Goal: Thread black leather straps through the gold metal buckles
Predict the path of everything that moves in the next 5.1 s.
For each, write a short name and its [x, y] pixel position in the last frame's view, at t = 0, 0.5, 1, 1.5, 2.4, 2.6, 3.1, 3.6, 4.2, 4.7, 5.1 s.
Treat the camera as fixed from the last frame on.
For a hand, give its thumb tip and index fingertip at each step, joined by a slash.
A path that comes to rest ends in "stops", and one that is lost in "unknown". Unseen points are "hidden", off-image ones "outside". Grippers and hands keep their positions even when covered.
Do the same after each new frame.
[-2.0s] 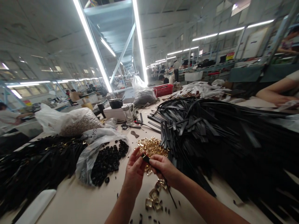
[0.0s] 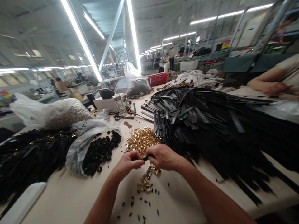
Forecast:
black leather strap with gold buckle: [148, 157] [144, 156] [144, 152] [142, 150] [145, 153] [146, 158] [140, 146] [144, 132] [144, 131] [143, 132] [142, 134]
small black keeper loop: hidden hidden hidden hidden hidden hidden hidden hidden hidden [128, 154] [130, 147]
left hand: [146, 162]/[140, 162] [145, 158]/[140, 159] [141, 154]/[139, 155] [141, 151]/[137, 152] [144, 154]/[142, 155] [147, 158]/[144, 159] [140, 149]/[139, 149] [143, 149]/[144, 150] [117, 142]/[117, 142] [126, 155]/[128, 155] [130, 148]/[130, 151]
right hand: [151, 157]/[150, 160] [146, 156]/[149, 161] [146, 154]/[147, 158] [144, 153]/[146, 158] [146, 149]/[150, 153] [147, 146]/[149, 149] [139, 152]/[139, 151] [142, 144]/[141, 147] [145, 141]/[147, 145] [145, 142]/[147, 147] [144, 144]/[145, 148]

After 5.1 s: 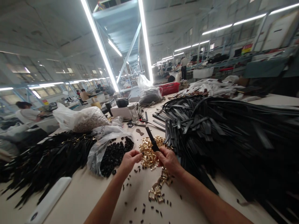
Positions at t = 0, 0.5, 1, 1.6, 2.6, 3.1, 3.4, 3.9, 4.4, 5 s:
black leather strap with gold buckle: [154, 142] [149, 144] [146, 151] [147, 150] [147, 155] [136, 150] [75, 148] hidden hidden hidden
small black keeper loop: [142, 154] [147, 152] [151, 157] hidden hidden hidden hidden hidden hidden hidden
left hand: [142, 155]/[141, 158] [146, 154]/[145, 155] [150, 160]/[150, 157] [152, 161]/[152, 158] [151, 157]/[150, 154] [135, 148]/[138, 149] [85, 141]/[87, 144] [95, 146]/[92, 142] [146, 157]/[145, 151] [148, 158]/[150, 155]
right hand: [155, 152]/[157, 156] [152, 155]/[153, 160] [152, 160]/[154, 165] [150, 161]/[151, 164] [153, 159]/[155, 164] unknown

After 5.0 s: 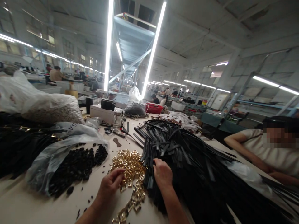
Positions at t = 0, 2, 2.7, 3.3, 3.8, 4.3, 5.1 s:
black leather strap: [156, 156] [141, 185] [131, 182] [133, 182] [137, 185] [142, 166] [137, 188]
left hand: [124, 174]/[125, 171] [122, 169]/[125, 168] [124, 169]/[124, 164] [125, 172]/[126, 166] [122, 168]/[125, 165] [123, 172]/[121, 171] [131, 181]/[130, 179]
right hand: [156, 164]/[154, 162] [158, 190]/[154, 196] [131, 185]/[131, 180] [134, 181]/[132, 188] [135, 188]/[137, 190] [150, 170]/[148, 164] [133, 190]/[132, 187]

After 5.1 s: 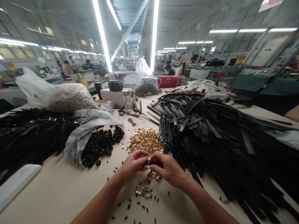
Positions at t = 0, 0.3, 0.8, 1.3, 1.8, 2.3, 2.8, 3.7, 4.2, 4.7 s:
black leather strap: [155, 164] [155, 160] [155, 158] [157, 162] [161, 154] [153, 164] [150, 165] [157, 142] [158, 142] [156, 145]
left hand: [148, 158]/[147, 156] [146, 156]/[145, 151] [143, 154]/[142, 147] [148, 158]/[149, 154] [145, 160]/[145, 172] [148, 156]/[144, 166] [147, 156]/[145, 165] [141, 150]/[139, 157] [110, 143]/[113, 140] [129, 141]/[130, 139]
right hand: [151, 166]/[150, 163] [151, 162]/[151, 159] [151, 161]/[151, 156] [153, 162]/[154, 167] [158, 155]/[160, 160] [149, 166]/[150, 163] [150, 165]/[149, 162] [156, 143]/[158, 147] [158, 142]/[160, 146] [157, 145]/[157, 149]

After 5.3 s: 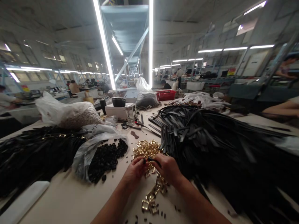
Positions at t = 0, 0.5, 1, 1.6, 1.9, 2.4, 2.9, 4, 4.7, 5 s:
black leather strap: [153, 161] [147, 164] [147, 164] [149, 166] [153, 166] [148, 165] [152, 165] [158, 159] [156, 161] [156, 162]
small black keeper loop: [145, 161] [142, 164] [143, 164] [146, 166] [146, 165] [145, 165] [148, 165] [152, 156] [150, 159] [149, 160]
left hand: [145, 161]/[143, 159] [143, 165]/[141, 160] [143, 166]/[140, 162] [147, 163]/[146, 163] [151, 167]/[150, 166] [148, 163]/[146, 165] [149, 162]/[146, 165] [147, 162]/[145, 160] [144, 160]/[142, 159] [142, 158]/[141, 158]
right hand: [152, 162]/[155, 165] [148, 167]/[153, 168] [147, 167]/[154, 168] [149, 166]/[153, 169] [147, 166]/[148, 152] [149, 167]/[152, 171] [148, 168]/[146, 169] [156, 158]/[156, 160] [154, 161]/[154, 163] [153, 162]/[153, 164]

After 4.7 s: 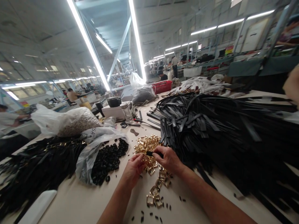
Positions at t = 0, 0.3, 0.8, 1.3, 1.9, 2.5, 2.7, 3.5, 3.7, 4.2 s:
black leather strap: [156, 154] [157, 156] [154, 157] [154, 157] [154, 156] [154, 157] [154, 157] [154, 159] stops
gold metal buckle: [143, 156] [142, 156] [144, 156] [144, 156] [144, 154] [145, 155] [146, 155] [147, 157] [147, 157] [149, 159]
left hand: [144, 155]/[142, 155] [142, 154]/[142, 154] [144, 156]/[142, 156] [144, 155]/[145, 154] [144, 155]/[144, 154] [146, 158]/[145, 154] [146, 158]/[146, 155] [147, 160]/[143, 151] [148, 159]/[144, 153] [149, 161]/[148, 159]
right hand: [154, 154]/[154, 157] [154, 155]/[154, 158] [152, 158]/[152, 159] [151, 157]/[150, 158] [153, 157]/[151, 157] [154, 157]/[153, 159] [154, 158]/[154, 159] [151, 160]/[150, 162] [150, 159]/[149, 161] [151, 164]/[151, 166]

